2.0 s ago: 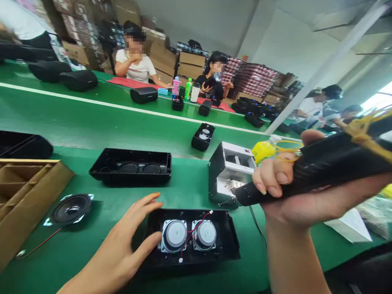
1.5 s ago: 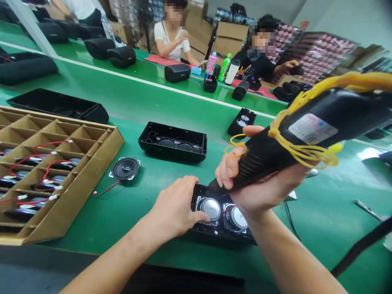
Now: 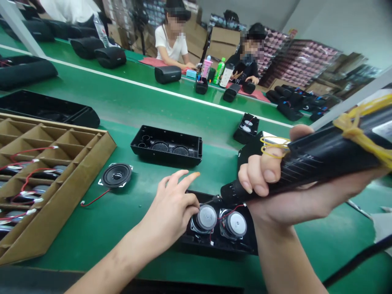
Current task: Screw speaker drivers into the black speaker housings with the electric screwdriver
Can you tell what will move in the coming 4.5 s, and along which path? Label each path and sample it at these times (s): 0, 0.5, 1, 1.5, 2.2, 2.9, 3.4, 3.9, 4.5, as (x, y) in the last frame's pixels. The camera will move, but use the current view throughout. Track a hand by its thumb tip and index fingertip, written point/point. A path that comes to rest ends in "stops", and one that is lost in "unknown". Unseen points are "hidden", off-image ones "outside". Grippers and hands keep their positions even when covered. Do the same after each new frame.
black electric screwdriver with yellow bands: (315, 157) (334, 156) (348, 162) (240, 161) (280, 155) (361, 160) (354, 161) (343, 157) (319, 162)
left hand: (192, 205)/(195, 213) (193, 207)/(193, 214) (176, 197)/(177, 201) (180, 203)/(183, 191) (180, 202)/(183, 188) (195, 199)/(201, 203) (194, 203)/(195, 208) (194, 204)/(197, 210) (197, 221)/(199, 195)

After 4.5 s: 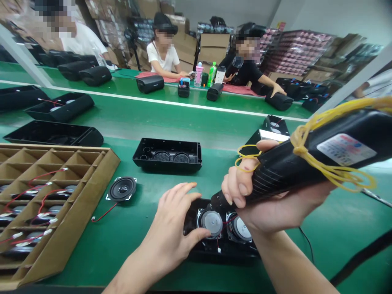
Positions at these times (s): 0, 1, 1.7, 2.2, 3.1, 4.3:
black electric screwdriver with yellow bands: (300, 162) (246, 162) (227, 163) outside outside (382, 201)
black speaker housing with two drivers: (224, 230) (226, 229) (226, 231) (228, 227) (224, 224) (214, 218)
left hand: (204, 227)/(202, 200) (206, 229)/(200, 201) (203, 225)/(195, 208) (197, 223)/(195, 194) (217, 241)/(239, 221) (212, 236)/(230, 216)
right hand: (348, 161)/(262, 147) (272, 168)/(216, 152) (239, 181)/(200, 171) unknown

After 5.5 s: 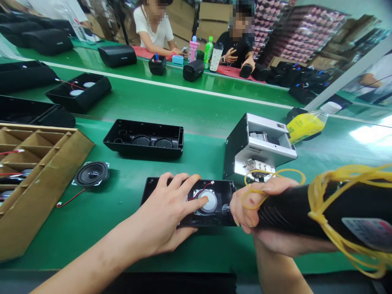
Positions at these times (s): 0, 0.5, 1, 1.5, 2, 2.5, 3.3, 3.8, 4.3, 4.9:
black electric screwdriver with yellow bands: (318, 211) (314, 204) outside outside outside (350, 206) (262, 181) (263, 210) (270, 203) outside
left hand: (196, 224)/(207, 202) (195, 224)/(207, 202) (183, 212)/(207, 199) (181, 211)/(206, 198) (182, 216)/(205, 199) (183, 224)/(203, 199) (187, 225)/(201, 200) (187, 225)/(205, 201) (186, 223)/(204, 206) (176, 212)/(203, 197)

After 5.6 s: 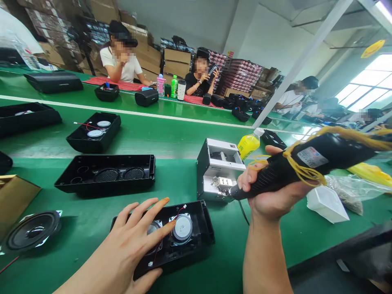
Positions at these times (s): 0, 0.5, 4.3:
black electric screwdriver with yellow bands: (294, 166) hidden (316, 162)
left hand: (148, 253)/(175, 223) (141, 259)/(159, 229) unknown

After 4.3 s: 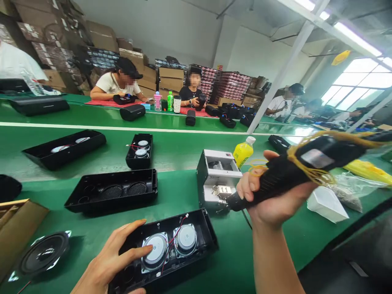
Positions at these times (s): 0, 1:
black electric screwdriver with yellow bands: (291, 170) (152, 215)
right hand: (328, 178)/(262, 155) (162, 227)/(137, 206)

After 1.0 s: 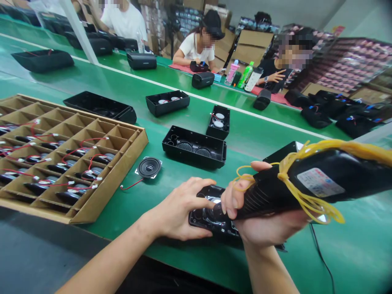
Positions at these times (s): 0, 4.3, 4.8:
black speaker housing with two drivers: (227, 219) (262, 131) (262, 131)
empty black speaker housing: (195, 148) (202, 150) (196, 170)
left hand: (210, 238)/(215, 215) (194, 168)/(191, 162) unknown

